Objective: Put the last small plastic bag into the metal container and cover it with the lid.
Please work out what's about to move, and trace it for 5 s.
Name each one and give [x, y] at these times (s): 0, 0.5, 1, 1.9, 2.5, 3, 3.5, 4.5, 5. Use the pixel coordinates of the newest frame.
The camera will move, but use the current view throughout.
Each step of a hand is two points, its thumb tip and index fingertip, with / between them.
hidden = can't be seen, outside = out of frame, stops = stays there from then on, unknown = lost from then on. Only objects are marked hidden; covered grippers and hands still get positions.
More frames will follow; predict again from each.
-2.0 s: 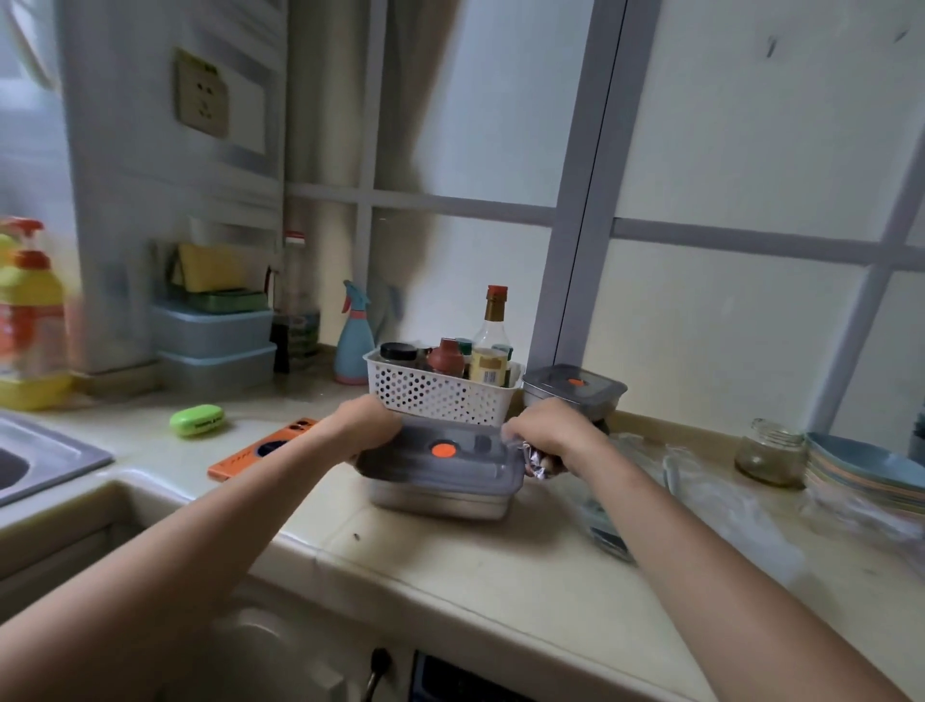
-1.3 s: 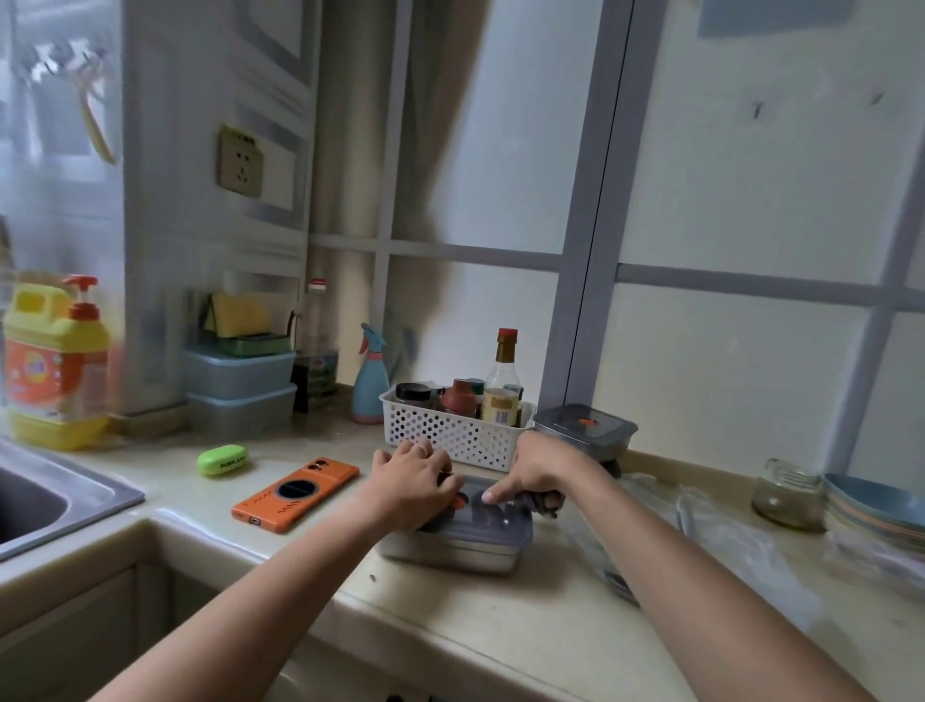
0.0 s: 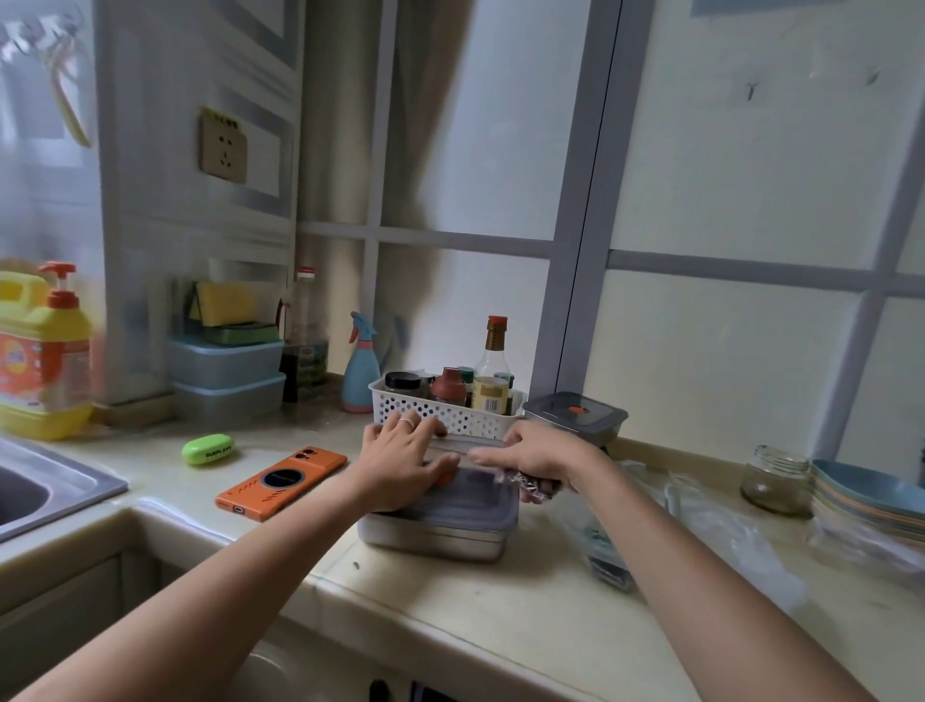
translucent lid with orange valve: [451, 470] [423, 392] [447, 442] hidden hidden [443, 459] stops
small bag of pale round spices: [530, 486] [504, 470] [476, 500] [486, 513] stops
large clear plastic bag with green print: [694, 538] [694, 538] [694, 538] [694, 538] [646, 544] [676, 561] [669, 562] [676, 571] [676, 571]
left hand: [459, 449]/[444, 432] [411, 354]/[400, 356] [444, 437]/[443, 427] [456, 473]/[464, 472] [503, 459]/[532, 451] [621, 488]/[643, 510] [620, 487]/[637, 505] [648, 476]/[651, 473] [642, 478]/[657, 460]
right hand: [468, 455]/[500, 468] [502, 439]/[495, 448] [460, 509]/[464, 480] [478, 532]/[482, 495] [642, 479]/[632, 490] [689, 503]/[699, 530] [716, 516]/[698, 522] [681, 451]/[669, 475] [672, 471]/[675, 482]

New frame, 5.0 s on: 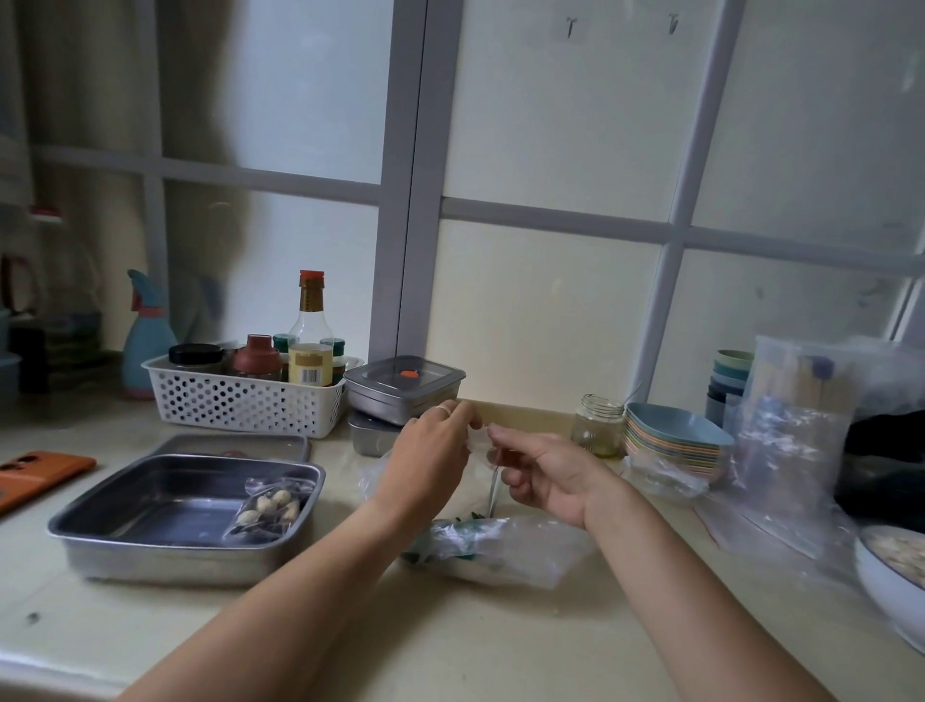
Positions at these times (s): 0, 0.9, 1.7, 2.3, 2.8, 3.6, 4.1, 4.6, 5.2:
large clear plastic bag with green print: [484, 538] [484, 538] [485, 530] [496, 495] [497, 506] [552, 548] [534, 555] [512, 534] [519, 566]
small clear zip bag for dark spices: [478, 441] [474, 437] [436, 440] hidden hidden hidden hidden hidden [487, 509]
long metal spoon: [494, 492] [494, 492] [537, 446] [596, 459] [594, 430] [581, 479] [580, 463] [591, 469] [619, 448]
left hand: [459, 442]/[474, 420] [488, 451]/[458, 450] [445, 445]/[422, 442] [401, 418]/[401, 426] [396, 450]/[380, 435] [504, 463]/[503, 441] [478, 432]/[475, 409] [451, 521]/[431, 512] [494, 518]/[470, 478]
right hand: [483, 431]/[486, 443] [486, 416]/[466, 443] [523, 433]/[520, 471] [578, 445]/[561, 484] [586, 422]/[581, 467] [584, 459]/[573, 496] [569, 447]/[557, 487] [592, 442]/[578, 481] [628, 418]/[607, 455]

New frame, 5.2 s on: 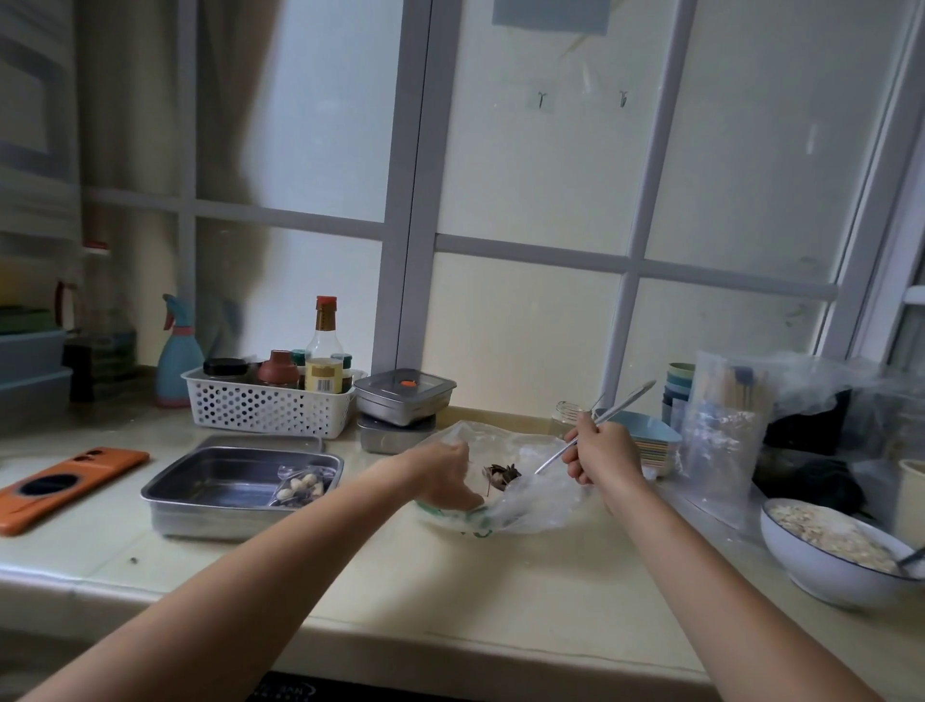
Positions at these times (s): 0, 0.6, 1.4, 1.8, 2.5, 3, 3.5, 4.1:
small clear zip bag for dark spices: [474, 489] [488, 487] [479, 465] [481, 461] [481, 445] [477, 439] [462, 439] hidden
long metal spoon: [578, 439] [560, 422] [499, 377] [511, 373] [496, 359] [504, 350] [547, 372] [572, 467]
left hand: [479, 495]/[461, 465] [505, 499]/[470, 492] [501, 471]/[477, 453] [500, 475]/[488, 422] [511, 458]/[486, 438] [498, 450]/[478, 437] [462, 448]/[463, 435] [467, 486]/[463, 491]
right hand: [585, 415]/[569, 444] [565, 397]/[554, 426] [486, 359]/[492, 374] [502, 359]/[510, 387] [483, 344]/[496, 358] [491, 338]/[505, 352] [541, 348]/[546, 379] [568, 460]/[564, 482]

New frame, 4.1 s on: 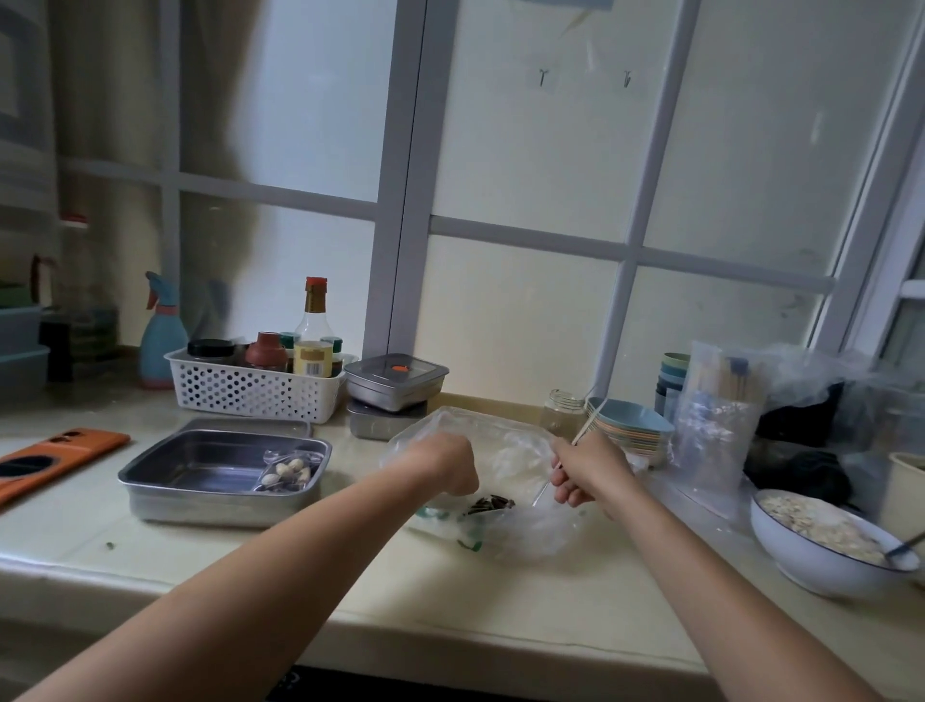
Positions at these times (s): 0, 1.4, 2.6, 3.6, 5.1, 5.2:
large clear plastic bag with green print: [488, 485] [492, 490] [481, 485] [476, 480] [480, 510] [475, 510]
long metal spoon: [565, 456] [570, 464] [568, 444] [583, 449] [569, 460] [570, 463]
left hand: [457, 473]/[453, 478] [487, 448]/[480, 459] [458, 496]/[452, 495] [430, 465]/[432, 467] [517, 462]/[495, 465] [507, 460]/[487, 454]
right hand: [561, 449]/[556, 471] [571, 448]/[564, 472] [568, 422]/[562, 455] [583, 426]/[569, 456] [578, 431]/[564, 462] [580, 433]/[566, 464]

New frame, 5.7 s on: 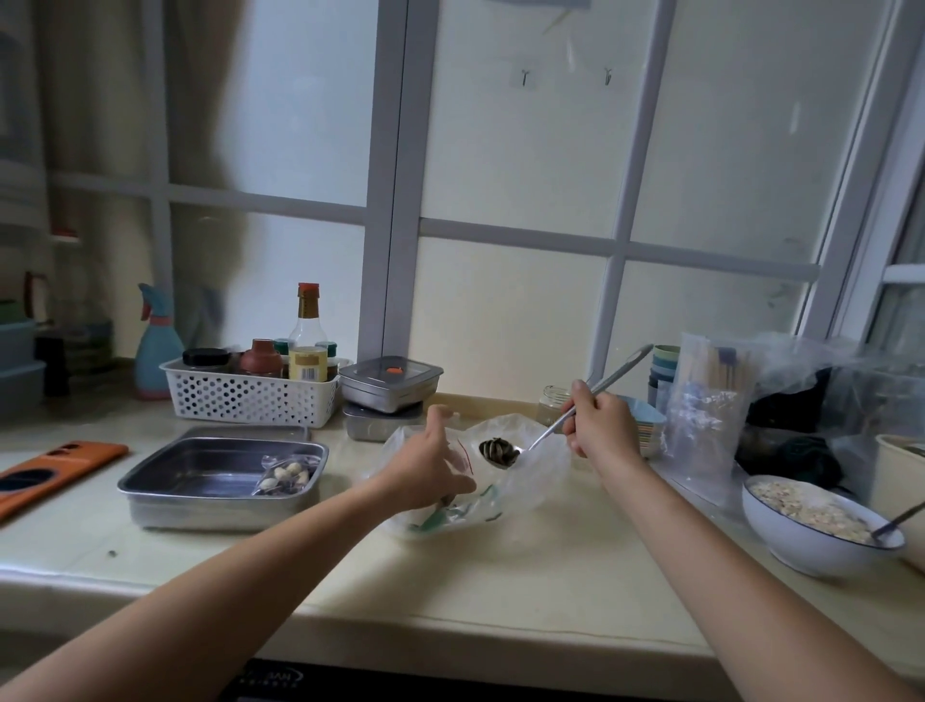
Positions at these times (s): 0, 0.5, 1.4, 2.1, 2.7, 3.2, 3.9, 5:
small clear zip bag for dark spices: [454, 475] [456, 479] [466, 476] [467, 465] [458, 454] [456, 441] [440, 440] [457, 442]
long metal spoon: [569, 411] [541, 391] [536, 379] [492, 351] [514, 360] [533, 452] hidden hidden
left hand: [470, 485]/[453, 419] [486, 485]/[465, 413] [497, 472]/[469, 417] [490, 449]/[460, 405] [466, 434]/[440, 400] [465, 436]/[444, 402] [451, 441]/[428, 401] [469, 446]/[456, 437]
right hand: [580, 383]/[564, 414] [543, 365]/[534, 395] [533, 353]/[528, 386] [476, 341]/[491, 352] [504, 346]/[508, 355] [519, 440]/[529, 457] [435, 420]/[447, 447] [465, 413]/[459, 422]

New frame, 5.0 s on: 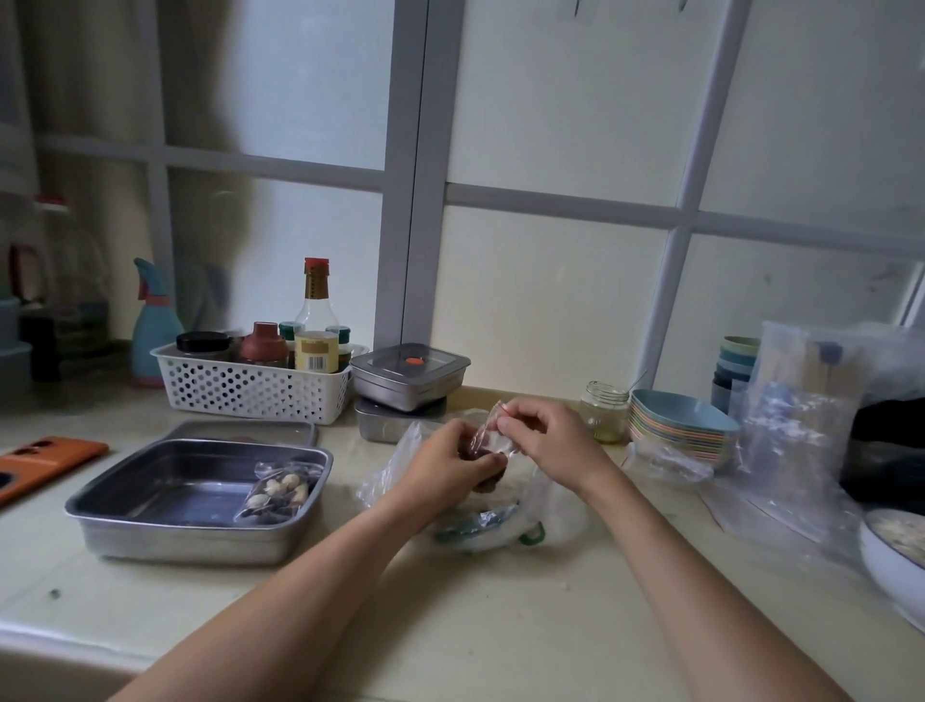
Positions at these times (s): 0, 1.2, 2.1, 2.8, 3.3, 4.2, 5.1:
small clear zip bag for dark spices: [487, 453] [478, 461] [478, 460] [475, 460] [484, 458] [486, 461] [433, 411]
left hand: [502, 458]/[486, 446] [491, 425]/[490, 437] [493, 426]/[492, 432] [493, 429]/[492, 432] [482, 426]/[483, 432] [483, 422]/[484, 434] [436, 397]/[429, 376]
right hand: [498, 417]/[491, 428] [506, 426]/[512, 438] [501, 424]/[504, 435] [495, 427]/[499, 438] [503, 422]/[504, 433] [494, 426]/[500, 435] [436, 418]/[436, 401]

